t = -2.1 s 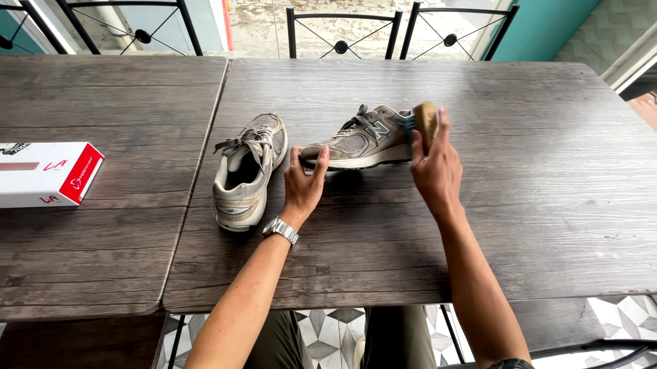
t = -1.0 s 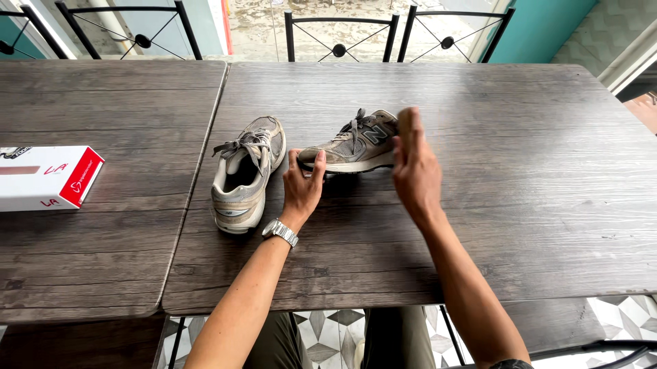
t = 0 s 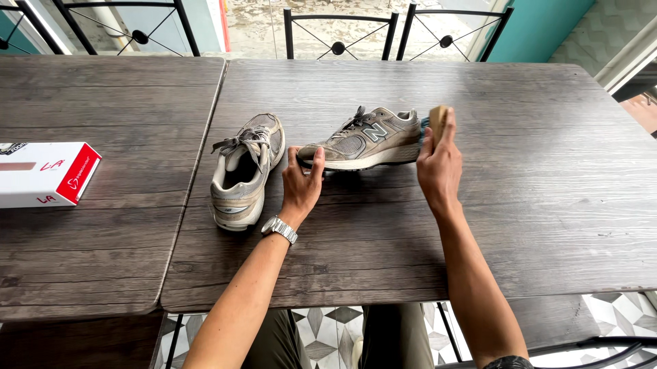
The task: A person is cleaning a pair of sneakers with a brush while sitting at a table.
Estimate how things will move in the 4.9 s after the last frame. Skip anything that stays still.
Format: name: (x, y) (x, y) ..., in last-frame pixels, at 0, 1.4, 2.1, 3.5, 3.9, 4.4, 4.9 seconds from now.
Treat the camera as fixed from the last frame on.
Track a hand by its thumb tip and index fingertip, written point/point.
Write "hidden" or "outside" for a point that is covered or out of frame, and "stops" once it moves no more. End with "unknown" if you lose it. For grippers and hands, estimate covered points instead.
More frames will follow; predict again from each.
grey New Balance sneaker: (363, 141) (370, 142) (361, 141) (385, 143) (383, 144) (376, 150) (384, 151)
wooden brush with blue bristles: (435, 125) (342, 144) (396, 128) (364, 145) (358, 149) (411, 127) (421, 128)
left hand: (321, 148)/(310, 154) (320, 145)/(312, 152) (323, 150)/(314, 157) (357, 189)/(331, 154) (356, 189)/(329, 155) (368, 191)/(333, 162) (354, 185)/(354, 156)
right hand: (427, 131)/(450, 108) (337, 165)/(345, 123) (383, 142)/(409, 113) (361, 158)/(362, 126) (354, 168)/(353, 134) (407, 135)/(427, 112) (418, 131)/(439, 115)

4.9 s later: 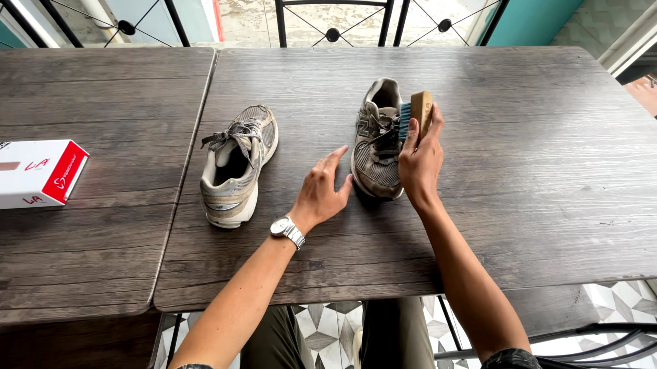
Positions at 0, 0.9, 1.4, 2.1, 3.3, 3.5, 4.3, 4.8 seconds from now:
grey New Balance sneaker: (379, 140) (371, 136) (357, 153) (352, 148) (348, 135) (349, 145) (356, 140) (352, 138)
wooden brush with blue bristles: (417, 116) (408, 110) (416, 109) (409, 117) (322, 152) (359, 126) (339, 138) (324, 149)
left hand: (349, 176)/(349, 146) (336, 126)/(346, 109) (341, 166)/(317, 153) (326, 137)/(306, 146) (297, 132)/(294, 127) (305, 137)/(304, 131) (315, 141)/(310, 141) (311, 140)/(303, 136)
right hand: (414, 119)/(436, 102) (405, 118)/(421, 97) (410, 116)/(432, 92) (402, 126)/(420, 99) (321, 177)/(315, 140) (359, 146)/(363, 107) (334, 159)/(335, 117) (319, 170)/(314, 133)

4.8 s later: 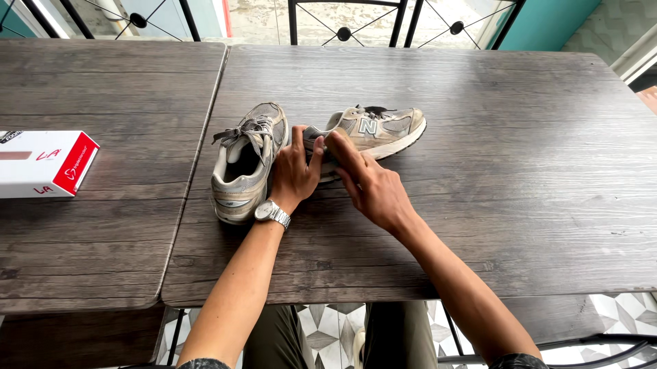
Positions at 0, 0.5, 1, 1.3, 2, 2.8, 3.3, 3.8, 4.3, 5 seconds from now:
wooden brush with blue bristles: (336, 149) (352, 137) (361, 133) (357, 137) (370, 130) (350, 139) (352, 139) (337, 146) (341, 145) (386, 127)
right hand: (330, 170)/(326, 132) (350, 160)/(350, 119) (358, 154)/(363, 114) (351, 159)/(358, 117) (366, 149)/(376, 109) (343, 163)/(351, 120) (342, 163)/(354, 117) (332, 169)/(334, 125) (338, 168)/(343, 126) (380, 142)/(397, 105)

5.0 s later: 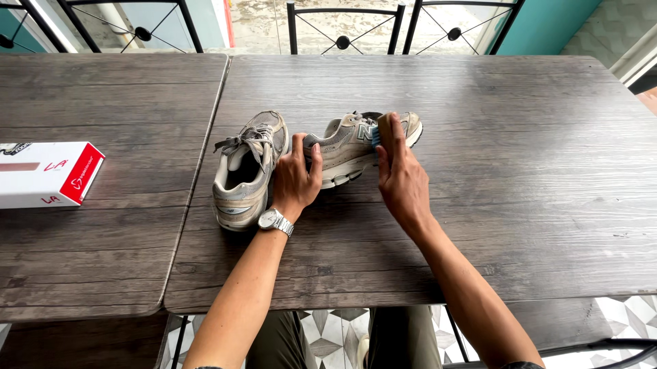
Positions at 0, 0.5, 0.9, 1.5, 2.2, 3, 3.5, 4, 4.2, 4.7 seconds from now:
wooden brush with blue bristles: (383, 133) (386, 133) (384, 132) (384, 133) (334, 153) (364, 142) (358, 143) (362, 142) (347, 148) (354, 142)
right hand: (377, 149)/(394, 112) (380, 147)/(396, 112) (372, 149)/(388, 111) (376, 148)/(393, 111) (329, 176)/(333, 134) (354, 162)/(364, 122) (351, 163)/(361, 121) (354, 162)/(367, 121) (341, 171)/(349, 127) (349, 164)/(357, 124)

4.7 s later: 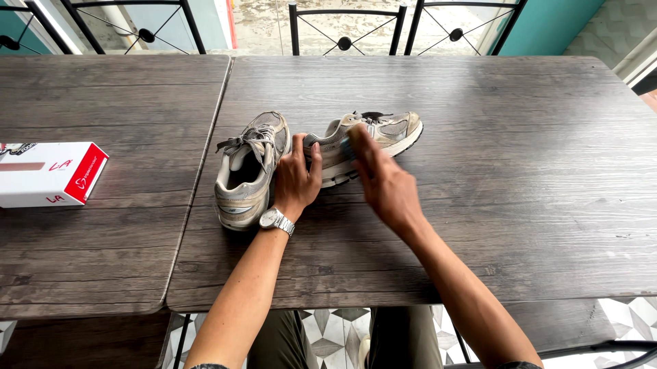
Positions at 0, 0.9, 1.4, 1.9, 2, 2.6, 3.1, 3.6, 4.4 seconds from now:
wooden brush with blue bristles: (355, 142) (337, 154) (356, 144) (372, 137) (373, 139) (331, 157) (341, 151) (345, 149) (358, 143)
left hand: (318, 146)/(315, 142) (316, 146)/(314, 142) (313, 140)/(315, 157) (323, 142)/(314, 141) (335, 144)/(322, 148) (324, 144)/(325, 163) (320, 136)/(324, 157) stops
right hand: (350, 164)/(358, 125) (338, 180)/(337, 136) (353, 166)/(360, 123) (371, 154)/(384, 116) (368, 157)/(383, 118) (326, 182)/(327, 139) (336, 176)/(341, 133) (340, 173)/(347, 129) (349, 166)/(361, 125)

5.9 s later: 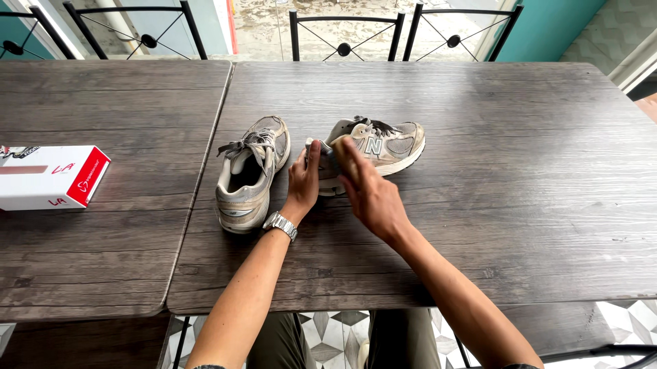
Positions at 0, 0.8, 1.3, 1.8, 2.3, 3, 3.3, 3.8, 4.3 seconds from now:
wooden brush with blue bristles: (342, 154) (357, 145) (345, 150) (335, 157) (345, 148) (370, 143) (354, 145) (341, 152) (349, 148)
left hand: (314, 138)/(321, 162) (316, 140)/(323, 153) (315, 141)/(322, 153) (316, 136)/(317, 144) (315, 137)/(320, 149) stops
right hand: (337, 180)/(341, 137) (351, 165)/(364, 125) (341, 173)/(349, 134) (330, 180)/(333, 140) (341, 173)/(347, 132) (357, 162)/(375, 122) (349, 167)/(359, 127) (341, 176)/(349, 134) (344, 171)/(353, 129)

